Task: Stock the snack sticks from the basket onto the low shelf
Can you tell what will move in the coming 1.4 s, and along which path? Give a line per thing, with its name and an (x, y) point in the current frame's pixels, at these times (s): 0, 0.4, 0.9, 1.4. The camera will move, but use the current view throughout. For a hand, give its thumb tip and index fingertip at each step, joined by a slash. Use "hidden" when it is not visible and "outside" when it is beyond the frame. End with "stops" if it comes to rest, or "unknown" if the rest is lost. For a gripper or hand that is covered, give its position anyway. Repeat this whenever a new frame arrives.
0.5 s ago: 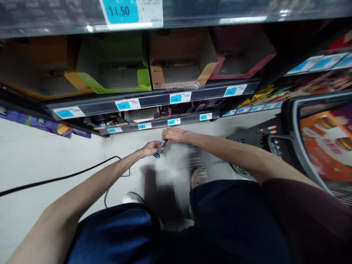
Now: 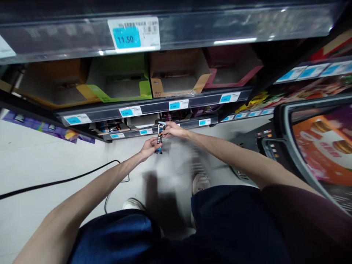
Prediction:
black and blue snack stick pack: (160, 138) (164, 135) (160, 131) (154, 130)
left hand: (164, 145)/(160, 139) (166, 154)/(164, 146) (163, 141)/(160, 139) (145, 140)/(148, 132)
right hand: (161, 134)/(160, 130) (161, 124)/(165, 125) (161, 119)/(163, 122) (160, 129)/(161, 126)

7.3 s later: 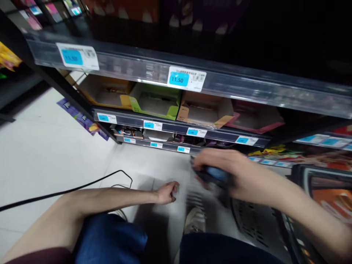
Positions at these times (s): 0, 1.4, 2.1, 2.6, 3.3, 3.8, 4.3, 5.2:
black and blue snack stick pack: (215, 176) (172, 158) (172, 158) (172, 158) (169, 158) stops
left hand: (174, 200)/(179, 187) (173, 174)/(169, 169) (172, 171)/(169, 176) (171, 170)/(167, 176) (171, 170)/(166, 165) (166, 169)/(169, 166) (166, 166)/(169, 168) (166, 165)/(167, 168)
right hand: (207, 175)/(199, 172) (171, 144)/(172, 148) (171, 143)/(173, 149) unknown

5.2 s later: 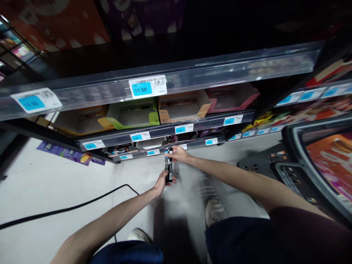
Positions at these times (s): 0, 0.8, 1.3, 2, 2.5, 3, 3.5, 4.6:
black and blue snack stick pack: (169, 165) (167, 163) (165, 158) (163, 159) (163, 160) (160, 165) (161, 162) (166, 153)
left hand: (168, 170)/(171, 173) (167, 166)/(167, 171) (166, 163)/(165, 166) (162, 158)/(163, 161) (162, 157)/(162, 162) (164, 157)/(164, 159) (162, 156)/(162, 158) (160, 152)/(161, 157)
right hand: (164, 156)/(168, 153) (164, 162)/(169, 155) (164, 161)/(167, 158) (163, 159)/(163, 157) (164, 163)/(162, 160) (163, 161)/(161, 161) (163, 157)/(163, 159) (163, 157)/(163, 156)

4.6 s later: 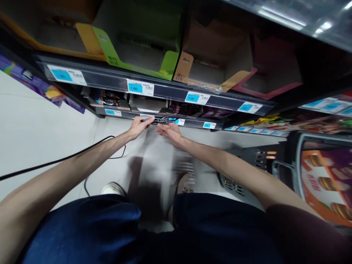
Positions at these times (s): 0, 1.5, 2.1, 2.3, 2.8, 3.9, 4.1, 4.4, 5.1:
black and blue snack stick pack: (162, 120) (162, 122) (163, 121) (163, 121) (162, 122) (163, 130) (163, 129) (163, 130) (163, 126)
left hand: (156, 117)/(154, 123) (156, 116)/(152, 126) (155, 116)/(152, 126) (155, 116)/(152, 126) (152, 115)/(152, 125) (161, 148)/(158, 138) (162, 148)/(158, 139) (163, 148)/(160, 140) (164, 144)/(154, 139)
right hand: (157, 124)/(157, 123) (157, 126)/(158, 125) (157, 126)/(157, 125) (157, 125)/(157, 125) (157, 126)/(158, 125) (159, 126)/(163, 130) (159, 125)/(164, 128) (158, 125)/(165, 129) (158, 128)/(162, 125)

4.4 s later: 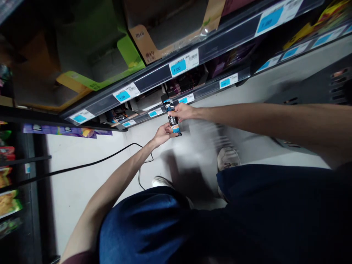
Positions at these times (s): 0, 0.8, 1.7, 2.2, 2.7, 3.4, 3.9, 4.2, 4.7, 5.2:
left hand: (180, 135)/(175, 129) (179, 131)/(168, 131) (173, 123)/(171, 128) (171, 123)/(163, 129) (172, 124)/(163, 129) (169, 123)/(166, 128) (170, 125)/(165, 127) (171, 126)/(165, 128) (170, 126)/(165, 128) (168, 129)/(165, 126)
right hand: (165, 117)/(173, 116) (165, 119)/(168, 115) (167, 123)/(170, 118) stops

